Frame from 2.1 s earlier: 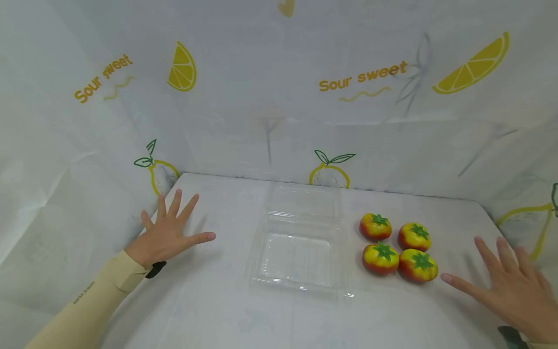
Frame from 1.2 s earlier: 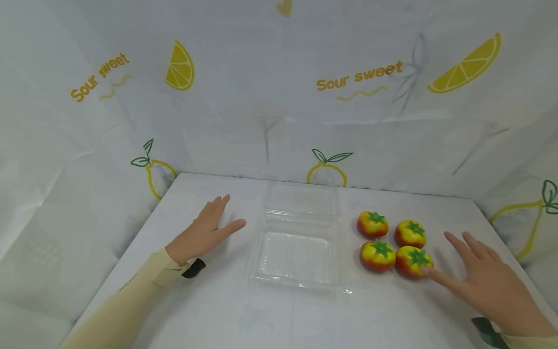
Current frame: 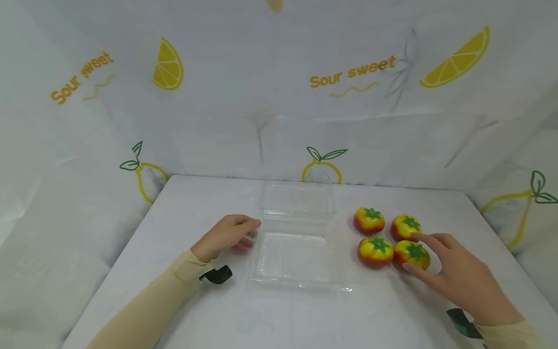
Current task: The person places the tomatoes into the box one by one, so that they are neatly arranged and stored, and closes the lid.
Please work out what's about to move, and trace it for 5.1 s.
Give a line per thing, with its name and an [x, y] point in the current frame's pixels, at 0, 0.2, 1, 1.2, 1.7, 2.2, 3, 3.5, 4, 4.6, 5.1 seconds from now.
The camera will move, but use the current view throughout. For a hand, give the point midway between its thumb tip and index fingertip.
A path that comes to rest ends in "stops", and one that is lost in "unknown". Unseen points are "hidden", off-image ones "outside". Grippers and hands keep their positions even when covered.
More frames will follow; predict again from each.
red and yellow tomato: [412, 256] [411, 255] [412, 255] [414, 256] [414, 238] [359, 218] [290, 228] [278, 234] [276, 237] stops
right hand: [419, 255] [416, 255] [416, 257] [418, 258] [413, 240] [355, 220] [289, 229] [278, 236] stops

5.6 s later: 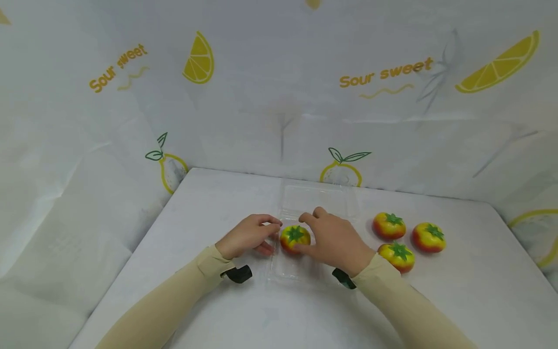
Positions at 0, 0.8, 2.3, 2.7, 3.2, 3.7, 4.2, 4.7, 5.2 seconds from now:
red and yellow tomato: [428, 238] [428, 238] [430, 238] [430, 237] [433, 237] [436, 234] [437, 230] [433, 226] [394, 226]
right hand: [305, 237] [408, 215] [439, 230] [439, 230] [441, 230] [443, 228] [443, 223] [436, 219] [392, 222]

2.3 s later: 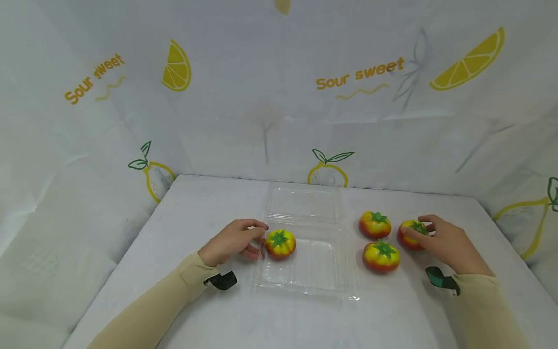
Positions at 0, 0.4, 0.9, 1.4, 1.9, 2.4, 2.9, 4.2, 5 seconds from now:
red and yellow tomato: [413, 235] [413, 234] [416, 234] [419, 231] [419, 226] [413, 223] [375, 225] [280, 260] [277, 266]
right hand: [422, 227] [422, 227] [424, 227] [426, 224] [425, 220] [417, 215] [373, 220] [276, 261] [274, 268]

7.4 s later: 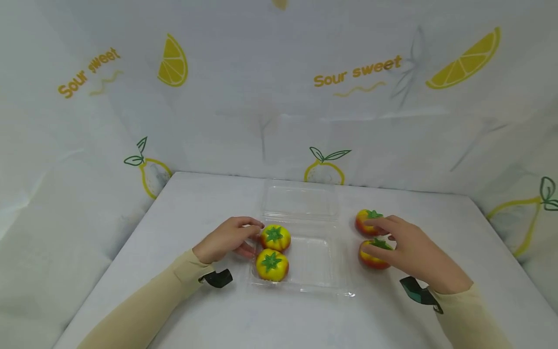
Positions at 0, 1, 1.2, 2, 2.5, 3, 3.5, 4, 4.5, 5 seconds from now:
red and yellow tomato: [376, 253] [377, 253] [377, 253] [377, 252] [379, 250] [377, 245] [356, 232] [326, 231] [313, 238] [306, 245]
right hand: [369, 240] [374, 250] [374, 251] [375, 253] [376, 249] [375, 243] [353, 231] [325, 230] [313, 240] [306, 246]

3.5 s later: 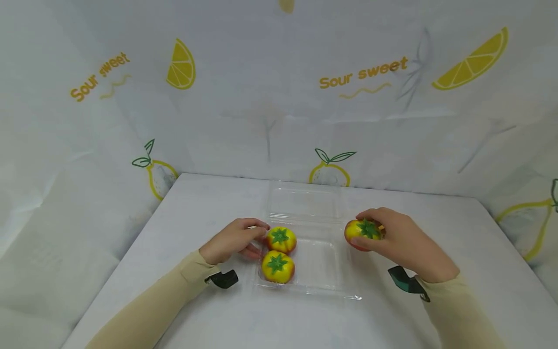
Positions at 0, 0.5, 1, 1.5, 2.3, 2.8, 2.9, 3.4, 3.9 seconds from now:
red and yellow tomato: [363, 234] [332, 232] [318, 240] [312, 246] [312, 247] [312, 245] [312, 245] [313, 245] [316, 243]
right hand: [360, 232] [331, 231] [318, 241] [312, 248] [315, 251] [314, 250] [314, 250] [315, 247] [334, 234]

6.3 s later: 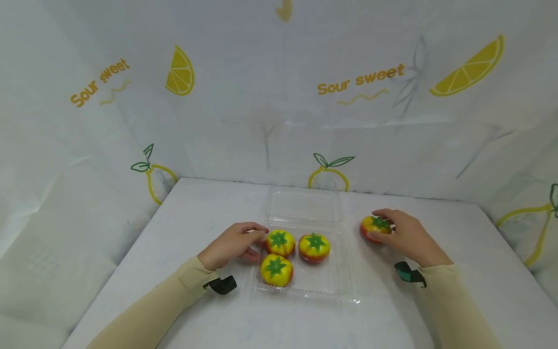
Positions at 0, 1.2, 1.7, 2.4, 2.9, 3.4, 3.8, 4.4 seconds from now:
red and yellow tomato: [376, 229] [376, 228] [375, 228] [364, 226] [339, 240] [320, 257] [314, 263] [312, 268]
right hand: [377, 226] [377, 227] [375, 226] [364, 225] [340, 241] [320, 259] [314, 266] [310, 272]

